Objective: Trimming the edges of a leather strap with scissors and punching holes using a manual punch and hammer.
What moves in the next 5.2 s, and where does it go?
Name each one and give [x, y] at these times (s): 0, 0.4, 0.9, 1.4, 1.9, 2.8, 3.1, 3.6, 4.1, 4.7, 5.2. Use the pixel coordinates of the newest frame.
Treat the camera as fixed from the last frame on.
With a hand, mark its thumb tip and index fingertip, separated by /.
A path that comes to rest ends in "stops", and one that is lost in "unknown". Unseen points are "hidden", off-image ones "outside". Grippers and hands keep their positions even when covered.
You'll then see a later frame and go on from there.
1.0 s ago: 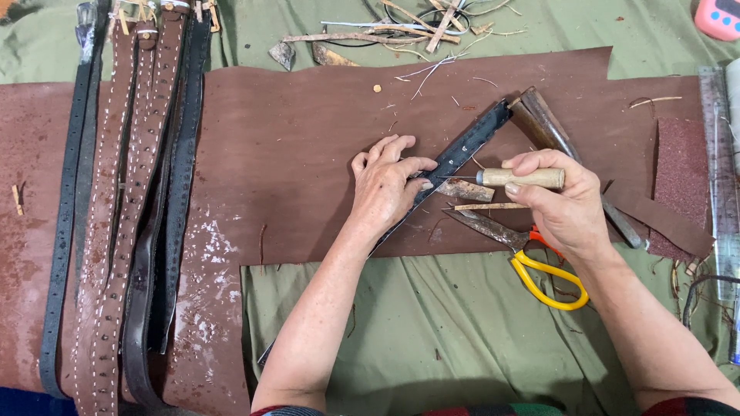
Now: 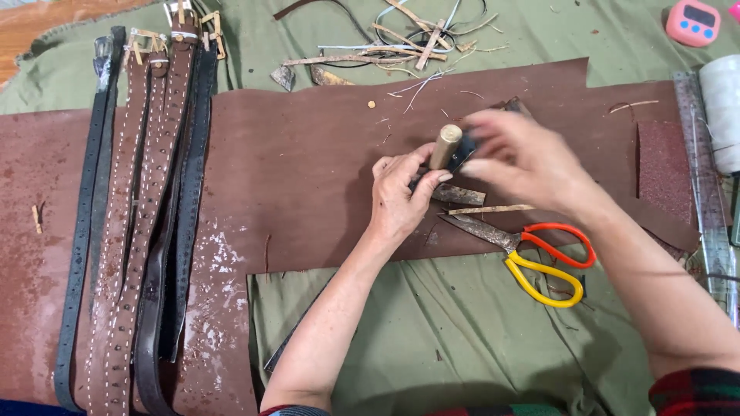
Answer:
wooden-handled awl punch: [444, 150] [440, 151] [442, 155] [440, 156] [441, 159] [502, 183] [503, 217] [505, 186] [505, 184] [452, 171] [440, 157]
dark wood and metal hammer: [519, 110] [554, 141] [453, 112] [552, 105] [541, 154] [541, 154] [541, 154] [541, 154] [541, 154] [541, 154] [536, 145]
black leather strap: [416, 185] [415, 183] [417, 185] [415, 188] [415, 187] [417, 197] [416, 200] [415, 201] [416, 200] [421, 197] [417, 188]
left hand: [448, 174]/[437, 151] [445, 175]/[433, 171] [446, 177]/[439, 161] [444, 179]/[433, 162] [445, 177]/[436, 160] [417, 190]/[425, 174] [417, 190]/[426, 174] [418, 190]/[421, 172] [418, 189]/[421, 172] [446, 185]/[438, 151] [449, 178]/[434, 162]
right hand: [469, 171]/[470, 114] [548, 163]/[563, 131] [491, 162]/[480, 97] [543, 132]/[561, 78] [443, 196]/[454, 135] [487, 196]/[491, 174] [480, 231]/[483, 213] [491, 188]/[498, 169] [486, 187]/[496, 168] [429, 183]/[438, 161] [533, 166]/[545, 129]

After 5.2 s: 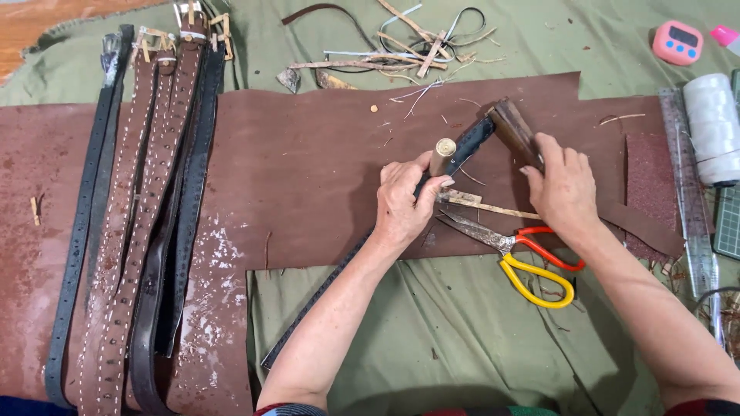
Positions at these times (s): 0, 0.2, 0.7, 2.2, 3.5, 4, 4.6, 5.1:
wooden-handled awl punch: [441, 159] [441, 159] [444, 163] [496, 175] [493, 210] [501, 186] [500, 180] [501, 158]
dark wood and metal hammer: [532, 151] [539, 143] [475, 112] [542, 153] stops
black leather strap: [419, 190] [419, 187] [423, 189] [415, 203] stops
left hand: [449, 180]/[435, 165] [450, 180]/[435, 160] [450, 182]/[440, 165] [418, 190]/[420, 177] [418, 192]/[426, 176] [416, 190]/[423, 177] [415, 181]/[423, 179] [418, 194]/[422, 172]
right hand: [528, 172]/[540, 137] [537, 160]/[551, 128] [511, 166]/[499, 113] [506, 168]/[512, 156] [483, 216]/[493, 198] [503, 183]/[511, 174] [497, 174]/[507, 170] [477, 159]/[481, 152]

